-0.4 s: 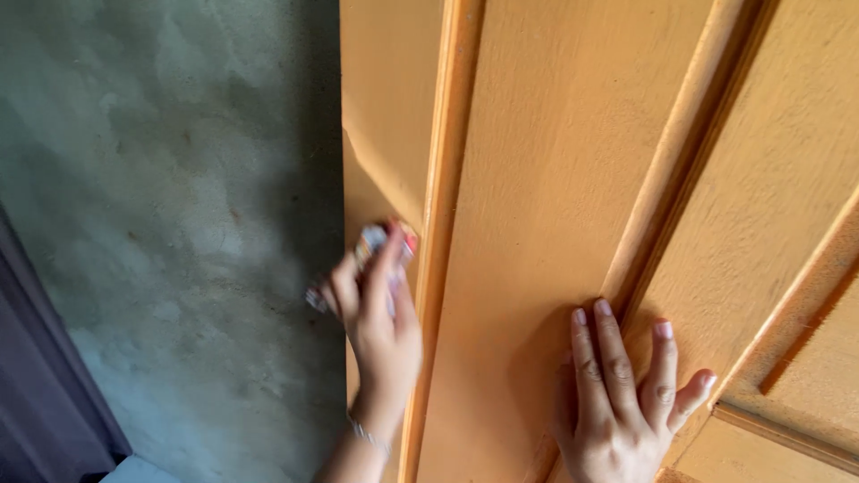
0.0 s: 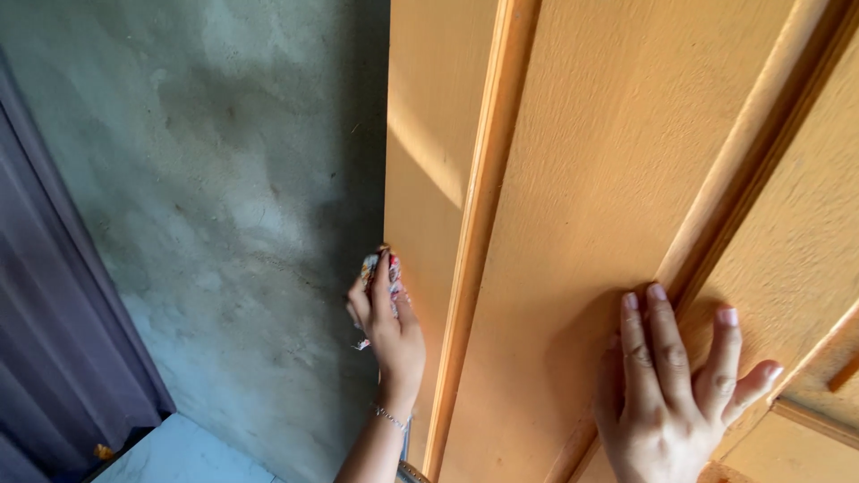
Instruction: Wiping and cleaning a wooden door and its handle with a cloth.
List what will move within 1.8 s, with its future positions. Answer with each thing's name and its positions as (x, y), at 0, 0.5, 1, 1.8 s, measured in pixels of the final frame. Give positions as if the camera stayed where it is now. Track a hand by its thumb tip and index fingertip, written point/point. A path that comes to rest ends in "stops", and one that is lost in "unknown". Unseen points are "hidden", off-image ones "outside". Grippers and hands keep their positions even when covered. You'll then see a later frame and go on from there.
patterned cleaning cloth: (381, 282) (376, 322) (364, 345) (366, 409)
left hand: (401, 289)/(389, 252) (400, 330)/(389, 294) (384, 354)/(374, 318) (374, 424)/(384, 409)
right hand: (619, 335)/(632, 298) (605, 335)/(615, 303) (437, 387)/(429, 348) outside/(393, 470)

